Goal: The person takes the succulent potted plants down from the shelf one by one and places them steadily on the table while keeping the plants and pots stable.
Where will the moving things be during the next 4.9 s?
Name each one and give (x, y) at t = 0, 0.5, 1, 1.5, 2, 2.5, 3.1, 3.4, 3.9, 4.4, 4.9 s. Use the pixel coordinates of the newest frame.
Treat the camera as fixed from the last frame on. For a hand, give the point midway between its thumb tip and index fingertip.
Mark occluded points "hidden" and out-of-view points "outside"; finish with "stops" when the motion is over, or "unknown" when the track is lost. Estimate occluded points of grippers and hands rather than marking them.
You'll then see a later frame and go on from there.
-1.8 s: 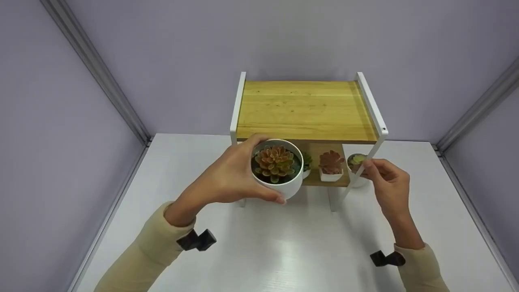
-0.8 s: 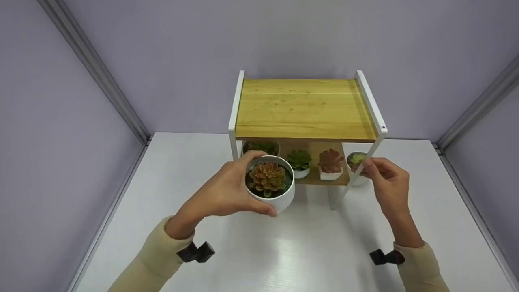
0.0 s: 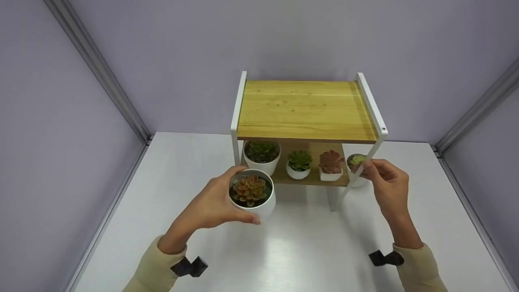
orange succulent in round white pot: (252, 194) (239, 199) (228, 198) (219, 195) (214, 188) (211, 179) (214, 176) (215, 172) (214, 169) (216, 169) (219, 171)
left hand: (257, 191) (245, 196) (233, 195) (224, 192) (218, 185) (215, 176) (217, 172) (218, 168) stops

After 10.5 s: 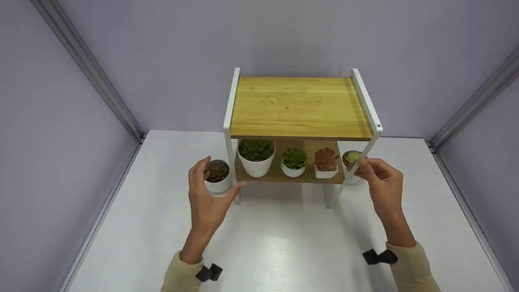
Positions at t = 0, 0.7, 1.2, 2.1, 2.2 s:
left hand: (228, 169) (245, 170) (257, 170) (261, 166) (262, 166)

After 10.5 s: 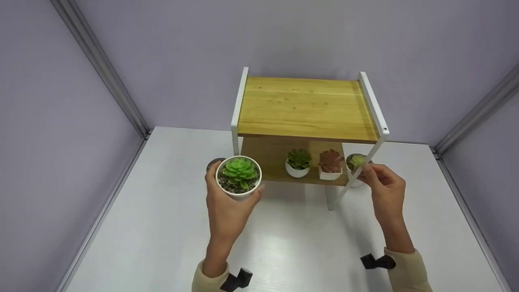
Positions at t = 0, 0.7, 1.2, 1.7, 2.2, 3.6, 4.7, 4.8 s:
green succulent in tall white pot: (238, 180) (222, 188) (213, 192) (207, 194) (204, 194) (193, 187) stops
left hand: (242, 173) (227, 183) (217, 187) (211, 188) (207, 189) (196, 182) stops

